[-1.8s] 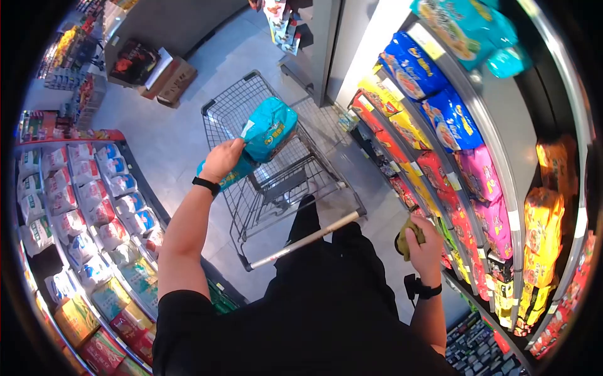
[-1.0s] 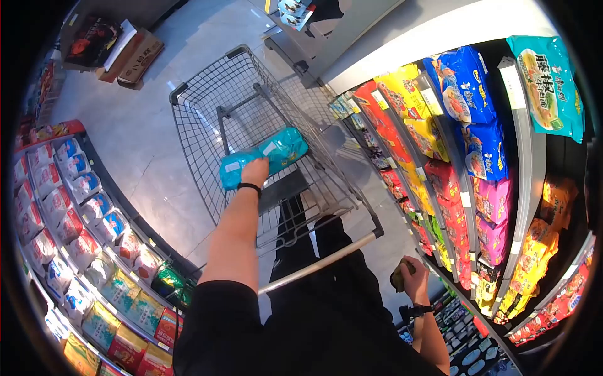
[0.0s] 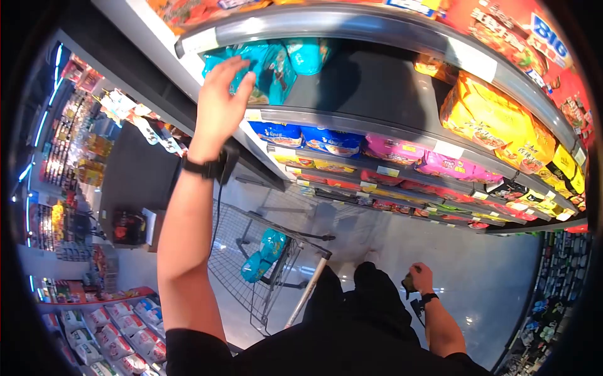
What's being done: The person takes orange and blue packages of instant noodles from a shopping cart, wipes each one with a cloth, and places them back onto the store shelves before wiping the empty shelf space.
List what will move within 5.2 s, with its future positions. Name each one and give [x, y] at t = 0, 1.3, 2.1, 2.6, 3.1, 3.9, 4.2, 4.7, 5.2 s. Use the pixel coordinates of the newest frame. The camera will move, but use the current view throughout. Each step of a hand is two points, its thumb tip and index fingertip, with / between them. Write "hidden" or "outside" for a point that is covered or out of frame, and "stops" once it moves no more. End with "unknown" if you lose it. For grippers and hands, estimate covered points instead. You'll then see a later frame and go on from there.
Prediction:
olive-yellow cleaning cloth: [409, 283] [423, 278] [386, 259] [396, 277] [388, 260] [431, 253] [430, 235] [426, 240] [422, 222]
teal noodle package: [256, 71] [238, 102] [248, 254] [260, 262] stops
pair of teal noodle packages: [300, 55] [300, 55] [300, 55] [300, 55] [300, 55] hidden hidden hidden [305, 77]
left hand: [252, 76]/[246, 61] [185, 103]/[181, 96] [232, 252]/[231, 252] [239, 257]/[239, 255] [247, 163]/[244, 151] [273, 46]/[267, 41] [276, 45]/[270, 40] [291, 35]/[284, 27] [324, 35]/[319, 26]
right hand: [411, 268]/[413, 266] [426, 264]/[427, 264] [382, 244]/[385, 241] [393, 262]/[397, 260] [388, 245]/[391, 243] [433, 239]/[434, 240] [431, 220]/[431, 221] [426, 226]/[425, 227] [421, 208]/[422, 208]

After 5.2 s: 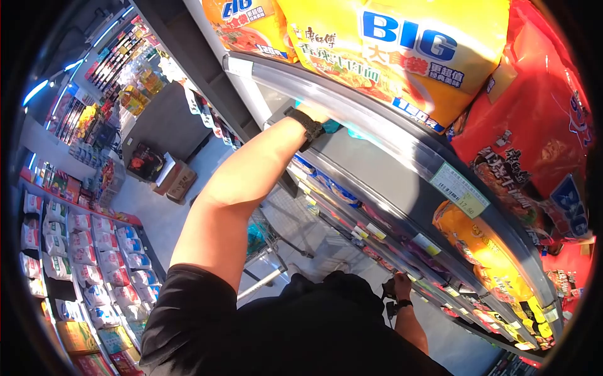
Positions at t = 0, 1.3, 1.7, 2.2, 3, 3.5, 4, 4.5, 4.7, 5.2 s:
olive-yellow cleaning cloth: [389, 287] hidden hidden [329, 291] [309, 294] [317, 293] [284, 242] [298, 239] [319, 249] [374, 233]
pair of teal noodle packages: [330, 124] [312, 210] [212, 208] [205, 192] [223, 215] stops
left hand: [359, 94]/[360, 82] [313, 174]/[279, 167] [201, 193]/[185, 198] [205, 191]/[203, 193] [224, 223]/[222, 223] [222, 228]/[223, 224] [216, 224]/[216, 220] [291, 244]/[292, 240] [305, 248]/[310, 237] [322, 225]/[324, 210]
right hand: [395, 275]/[396, 275] [390, 281]/[391, 282] [378, 274]/[380, 276] [331, 277]/[336, 275] [312, 284]/[316, 284] [319, 281]/[324, 280] [306, 226]/[281, 226] [307, 248]/[306, 232] [324, 254]/[327, 245] [370, 250]/[378, 230]

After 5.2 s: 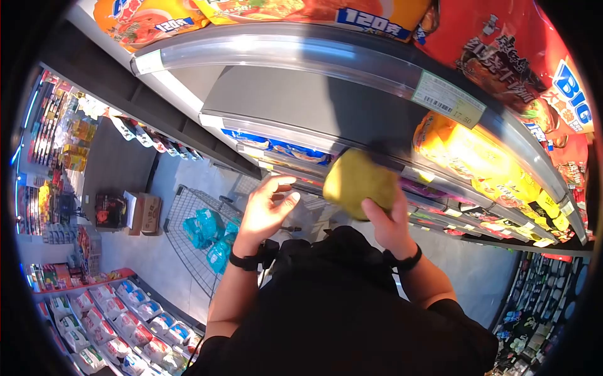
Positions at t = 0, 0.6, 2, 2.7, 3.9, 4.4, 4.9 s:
olive-yellow cleaning cloth: [359, 183] [358, 132] [246, 64] hidden [373, 64] [367, 113] [401, 91]
left hand: [299, 196]/[294, 179] [206, 140]/[192, 126] [213, 122]/[201, 111] [215, 122]/[204, 110] [210, 125]/[202, 113] stops
right hand: [363, 203]/[363, 178] [353, 141]/[361, 116] [237, 69]/[251, 54] [223, 61]/[234, 51] [366, 68]/[377, 65] [359, 131]/[363, 109] [394, 100]/[392, 87]

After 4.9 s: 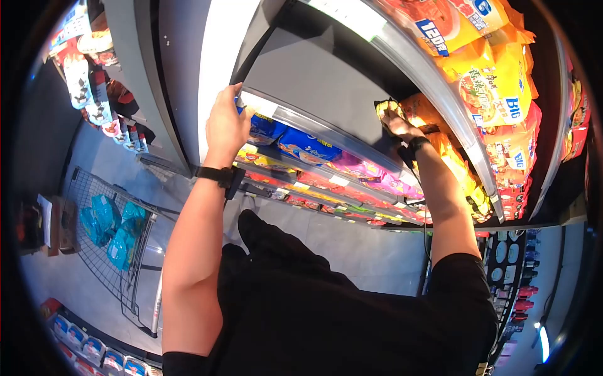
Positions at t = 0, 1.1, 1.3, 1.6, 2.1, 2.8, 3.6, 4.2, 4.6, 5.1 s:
olive-yellow cleaning cloth: [389, 115] [384, 125] [379, 100] hidden hidden hidden hidden hidden hidden hidden
right hand: [382, 120]/[381, 109] [380, 145]/[370, 129] [379, 106]/[385, 95] [408, 81]/[419, 72] [354, 19]/[366, 8] [311, 31]/[298, 19] [391, 82]/[392, 75] [397, 75]/[400, 72] [357, 33]/[359, 26] [297, 35]/[292, 28]

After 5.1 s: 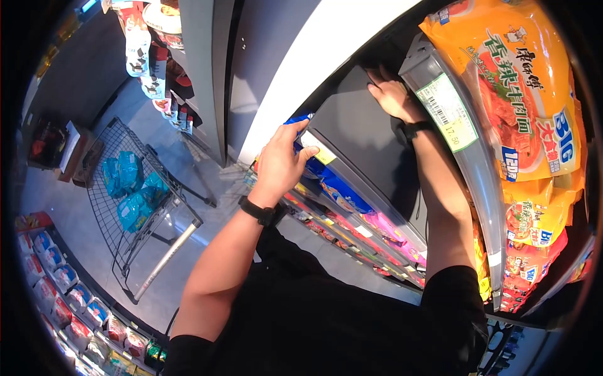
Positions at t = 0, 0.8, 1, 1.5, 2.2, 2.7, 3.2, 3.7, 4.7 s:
olive-yellow cleaning cloth: hidden [382, 156] [413, 182] [353, 214] [262, 297] [352, 314] [383, 331] [350, 313] [362, 306]
left hand: [317, 149]/[305, 121] [288, 170]/[283, 149] [214, 233]/[205, 215] [193, 266]/[187, 257] [236, 296]/[236, 284] [345, 312]/[342, 306] [379, 341]/[373, 335] [339, 346]/[331, 341] [338, 308]/[336, 300]
right hand: [376, 81]/[373, 71] [385, 183]/[392, 156] [408, 204]/[416, 190] [391, 228]/[368, 210] [280, 304]/[269, 288] [363, 308]/[364, 302] [344, 288]/[329, 281] [370, 284]/[372, 267] [393, 284]/[391, 282]

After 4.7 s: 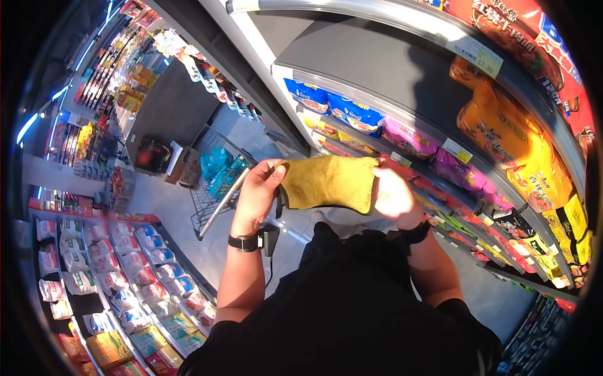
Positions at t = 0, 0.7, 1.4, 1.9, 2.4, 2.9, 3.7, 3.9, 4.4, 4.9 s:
wire shopping cart: [217, 179] [217, 179] [217, 179] [217, 179] [218, 180] [220, 189] [249, 233] [254, 238] [262, 242] [262, 242]
olive-yellow cleaning cloth: [328, 184] [343, 183] [338, 179] [371, 195] [369, 198] [368, 209] [335, 195] [322, 190] [319, 196] [328, 205]
pair of teal noodle packages: [214, 163] [214, 163] [214, 163] [214, 163] [214, 163] [214, 163] [214, 163] [214, 163] [276, 214] [280, 219]
left hand: [281, 166]/[286, 163] [337, 182]/[336, 178] [336, 180]/[340, 175] [257, 181]/[240, 170] [254, 187]/[243, 179] [245, 245]/[237, 233] [251, 308]/[250, 307] [258, 313]/[257, 315] [264, 208]/[262, 209] [269, 207]/[270, 210]
right hand: [376, 165]/[372, 161] [347, 180]/[345, 173] [328, 201]/[336, 164] [381, 186]/[375, 175] [378, 189]/[374, 178] [377, 202]/[372, 192] [340, 188]/[338, 176] [326, 182]/[324, 170] [323, 191]/[325, 185] [332, 200]/[334, 196]

